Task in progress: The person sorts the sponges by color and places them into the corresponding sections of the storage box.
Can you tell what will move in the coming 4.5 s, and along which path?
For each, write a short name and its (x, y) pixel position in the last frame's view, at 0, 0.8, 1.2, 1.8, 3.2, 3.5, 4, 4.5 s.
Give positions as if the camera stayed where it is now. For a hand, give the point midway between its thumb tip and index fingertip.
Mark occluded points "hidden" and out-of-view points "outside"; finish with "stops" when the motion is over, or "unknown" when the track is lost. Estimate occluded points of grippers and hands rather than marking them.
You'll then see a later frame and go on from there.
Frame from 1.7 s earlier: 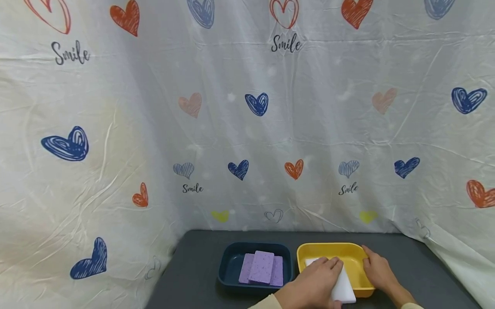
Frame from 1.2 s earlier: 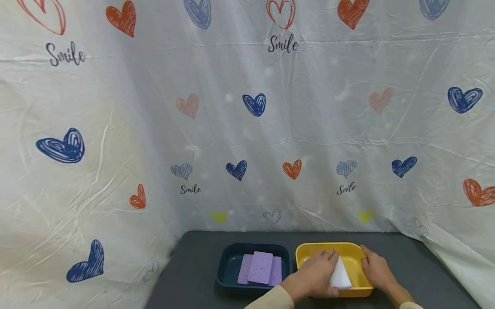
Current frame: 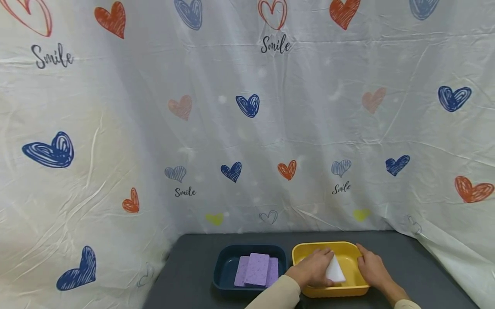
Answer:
left hand: (320, 264) (320, 267) (321, 267) (320, 267) (319, 266) (319, 265) (324, 266) (338, 279)

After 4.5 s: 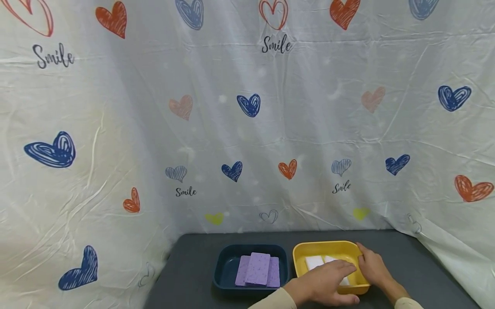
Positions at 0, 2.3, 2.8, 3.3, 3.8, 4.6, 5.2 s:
white sponge: hidden hidden hidden (344, 291) (330, 270) (322, 267) (324, 271)

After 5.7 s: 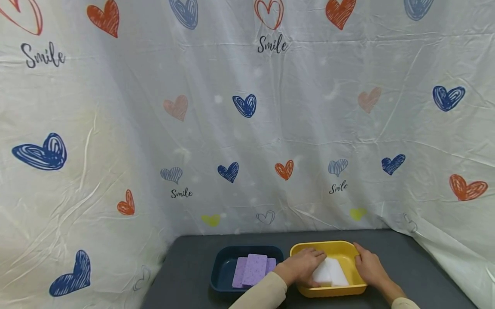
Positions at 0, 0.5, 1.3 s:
left hand: (308, 266) (303, 260) (284, 243)

